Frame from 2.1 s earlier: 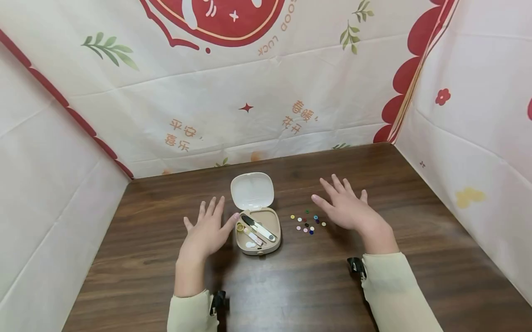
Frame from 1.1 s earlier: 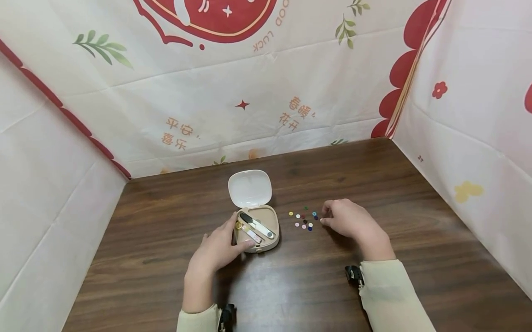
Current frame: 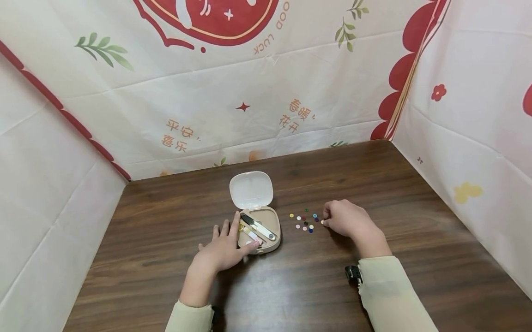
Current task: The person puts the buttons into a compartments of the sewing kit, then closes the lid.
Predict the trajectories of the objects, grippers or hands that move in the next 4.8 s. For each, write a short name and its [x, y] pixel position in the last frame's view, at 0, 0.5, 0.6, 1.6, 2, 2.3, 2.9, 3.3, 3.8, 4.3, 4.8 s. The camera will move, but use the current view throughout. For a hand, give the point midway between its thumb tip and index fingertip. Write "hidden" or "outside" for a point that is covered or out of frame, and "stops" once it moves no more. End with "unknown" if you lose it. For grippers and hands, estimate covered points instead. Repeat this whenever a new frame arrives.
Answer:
pale yellow button: [322, 222] hidden hidden hidden hidden hidden hidden hidden hidden hidden [273, 225]
right hand: [334, 221] [332, 222] [332, 221] [322, 213] [313, 214] [305, 211] [289, 212] [286, 217] stops

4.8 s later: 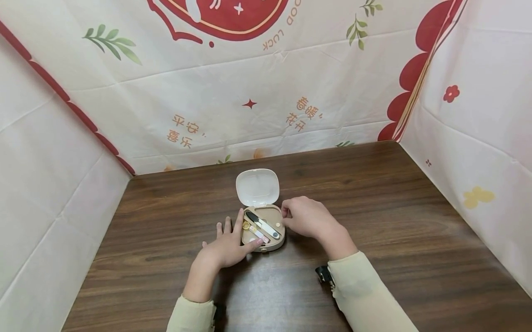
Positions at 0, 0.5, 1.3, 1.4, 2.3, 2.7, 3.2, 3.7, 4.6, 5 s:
right hand: [292, 221] [312, 221] [326, 225] [325, 224] [330, 225] [329, 224] [325, 220] [312, 216] [291, 215] [291, 217]

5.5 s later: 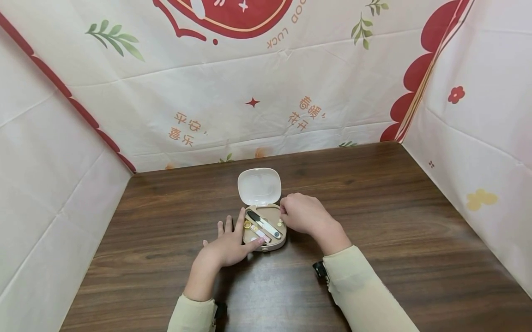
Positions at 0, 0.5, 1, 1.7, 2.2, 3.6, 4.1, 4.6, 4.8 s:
right hand: [294, 215] [297, 216] [314, 221] [325, 228] [325, 230] [327, 230] [323, 224] [311, 218] [309, 216]

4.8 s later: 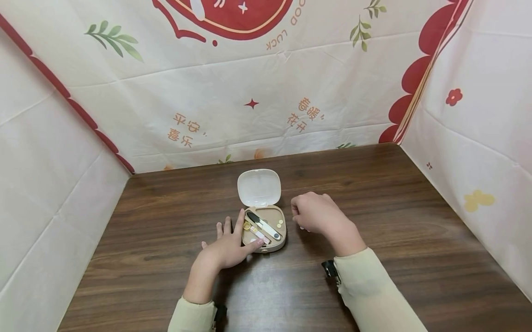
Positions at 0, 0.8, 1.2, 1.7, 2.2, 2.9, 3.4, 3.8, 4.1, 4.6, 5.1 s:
right hand: [308, 217] [290, 219] [288, 219] [286, 219] [286, 220] [309, 213] [325, 213] [323, 217] [321, 225] [321, 230] [323, 229]

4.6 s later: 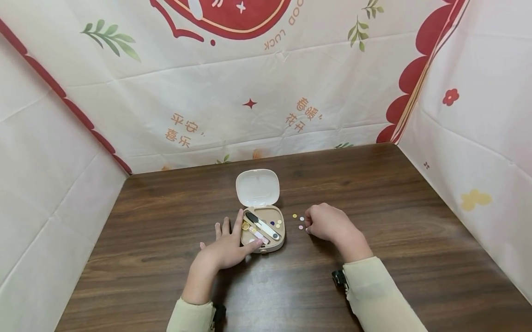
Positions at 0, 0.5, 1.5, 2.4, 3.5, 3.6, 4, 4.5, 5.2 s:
right hand: [319, 229] [321, 229] [320, 232] [313, 222] [288, 221] [288, 221] [288, 221] [287, 220] [289, 215]

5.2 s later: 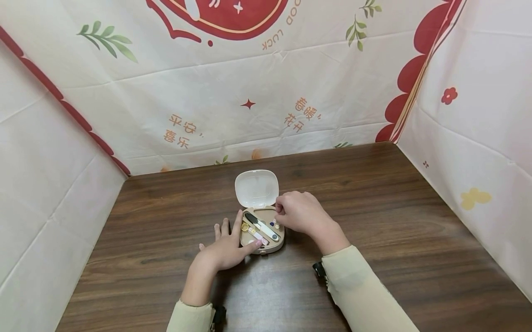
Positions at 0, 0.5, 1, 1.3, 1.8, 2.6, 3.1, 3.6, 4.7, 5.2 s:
right hand: [288, 215] [299, 213] [320, 218] [328, 220] [330, 222] [333, 222] [335, 220] [328, 217] [289, 218] [288, 221]

